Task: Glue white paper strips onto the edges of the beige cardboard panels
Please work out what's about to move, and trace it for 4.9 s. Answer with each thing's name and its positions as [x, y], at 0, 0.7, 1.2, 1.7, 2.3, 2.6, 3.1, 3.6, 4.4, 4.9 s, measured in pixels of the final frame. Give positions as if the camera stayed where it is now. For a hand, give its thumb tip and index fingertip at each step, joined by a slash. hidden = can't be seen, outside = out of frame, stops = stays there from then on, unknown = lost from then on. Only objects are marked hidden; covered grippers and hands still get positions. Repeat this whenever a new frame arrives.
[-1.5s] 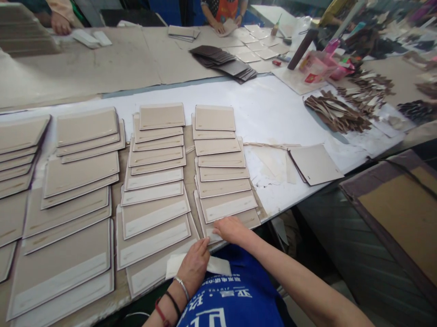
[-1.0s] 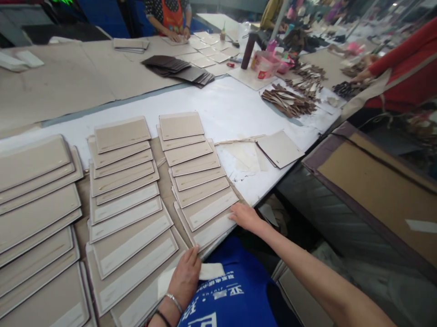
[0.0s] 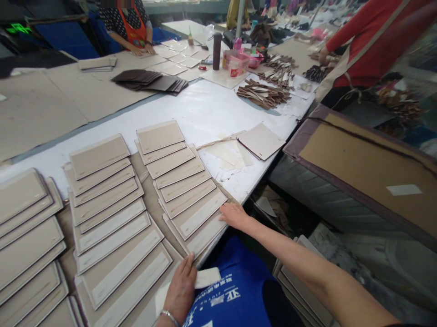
right hand: [220, 219]/[222, 214] [218, 255]/[212, 231] [229, 215]/[226, 208] [227, 213]/[226, 211] [228, 214]/[227, 212] [227, 214]/[227, 210] [227, 212]/[225, 213] [227, 211]/[226, 212] [230, 239]/[223, 220] [230, 209]/[228, 207]

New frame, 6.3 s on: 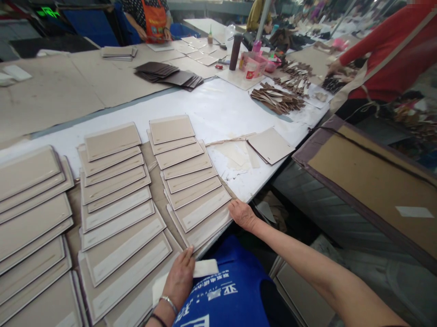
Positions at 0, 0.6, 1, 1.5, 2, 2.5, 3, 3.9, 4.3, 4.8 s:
bundle of white paper strips: [184, 273] [186, 272] [185, 273] [185, 273] [190, 268] [170, 274] [176, 259] [172, 233] [173, 229] [171, 228]
white paper strip: hidden hidden hidden hidden hidden hidden [187, 242] [195, 191] stops
left hand: [183, 269]/[195, 258] [183, 268]/[195, 257] [183, 268]/[195, 258] [183, 270]/[196, 258] [204, 260]/[207, 272] [184, 259]/[190, 266] [186, 250]/[192, 253] [175, 226]/[183, 223] [175, 221]/[183, 220] [174, 221]/[182, 218]
right hand: [232, 207]/[230, 210] [228, 248]/[220, 230] [234, 228]/[227, 212] [238, 227]/[232, 215] [200, 256]/[202, 253] [184, 256]/[185, 262] [188, 232]/[192, 238] [181, 193]/[187, 198] [181, 194]/[186, 197] [201, 189]/[204, 188]

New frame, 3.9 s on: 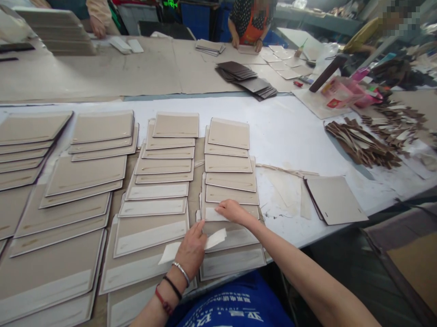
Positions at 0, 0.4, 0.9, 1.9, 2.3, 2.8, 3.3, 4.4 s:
bundle of white paper strips: [193, 247] [195, 242] [193, 240] [194, 240] [193, 240] [194, 240] [193, 243] [190, 263]
left hand: [198, 241]/[206, 241] [200, 235]/[207, 236] [199, 234]/[206, 233] [198, 234]/[207, 233] [198, 235]/[206, 233] [198, 236]/[207, 233] [197, 240]/[207, 236] [212, 242]/[211, 258]
right hand: [217, 209]/[220, 216] [216, 208]/[218, 212] [238, 215]/[241, 214] [251, 210]/[255, 212] [250, 211]/[254, 211] [259, 223]/[256, 213] [226, 233]/[231, 215] [213, 242]/[209, 239]

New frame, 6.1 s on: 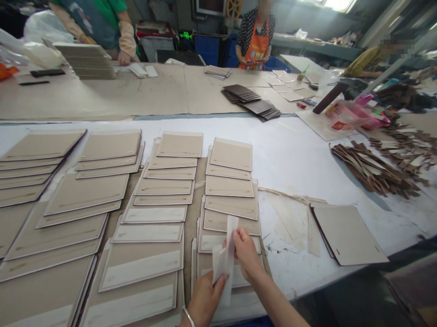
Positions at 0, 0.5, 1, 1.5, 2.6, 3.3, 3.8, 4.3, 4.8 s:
bundle of white paper strips: [218, 277] [201, 255] [201, 251] stops
white paper strip: [229, 258] [227, 224] [227, 223] stops
left hand: [224, 273]/[226, 277] [203, 247]/[208, 251] [202, 243]/[208, 248] [201, 242]/[209, 245] [200, 243]/[207, 245] [202, 241]/[208, 241] [201, 241]/[208, 243] stops

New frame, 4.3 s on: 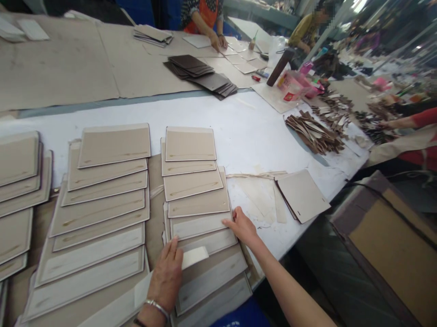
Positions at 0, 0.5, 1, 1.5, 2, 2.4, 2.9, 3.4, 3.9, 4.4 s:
bundle of white paper strips: [173, 267] [173, 265] [168, 272] [171, 268] [170, 264] [171, 266] [176, 288] [165, 310] [173, 293] [169, 265]
white paper strip: hidden hidden hidden hidden hidden hidden hidden hidden [183, 263] [186, 238]
left hand: [171, 260]/[181, 258] [171, 260]/[181, 258] [172, 260]/[183, 255] [172, 259]/[182, 254] [169, 259]/[180, 254] [171, 259]/[181, 253] [189, 259]/[196, 264] [181, 286]/[191, 278] [186, 274]/[189, 264] [185, 252]/[184, 246]
right hand: [225, 220]/[233, 217] [228, 218]/[233, 217] [194, 258]/[192, 237] [214, 245]/[214, 226] [215, 240]/[217, 222] [230, 234]/[230, 217] [213, 246]/[208, 241] [175, 272]/[183, 278] [189, 250]/[194, 262] [190, 235]/[196, 248]

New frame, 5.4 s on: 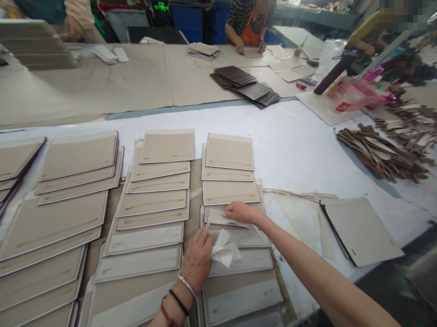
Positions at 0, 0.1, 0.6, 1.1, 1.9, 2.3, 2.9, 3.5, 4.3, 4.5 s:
bundle of white paper strips: [215, 252] [216, 250] [217, 242] [215, 237] [213, 236] [212, 236] [215, 237] [217, 245] [218, 250] [204, 229]
white paper strip: hidden hidden hidden hidden hidden hidden hidden [224, 240] [236, 208] [227, 195]
left hand: [202, 247]/[213, 241] [202, 246]/[213, 241] [203, 240]/[213, 238] [203, 238]/[212, 232] [203, 239]/[211, 230] [203, 239]/[211, 231] [202, 240]/[212, 233] [232, 250]/[229, 249] [217, 252]/[224, 254] [201, 229]/[212, 227]
right hand: [224, 215]/[230, 222] [224, 214]/[229, 221] [222, 213]/[225, 218] [253, 217]/[256, 221] [255, 218]/[258, 218] [254, 218]/[257, 217] [255, 240]/[253, 222] [229, 248]/[228, 239] [229, 201]/[230, 207] [216, 193]/[218, 196]

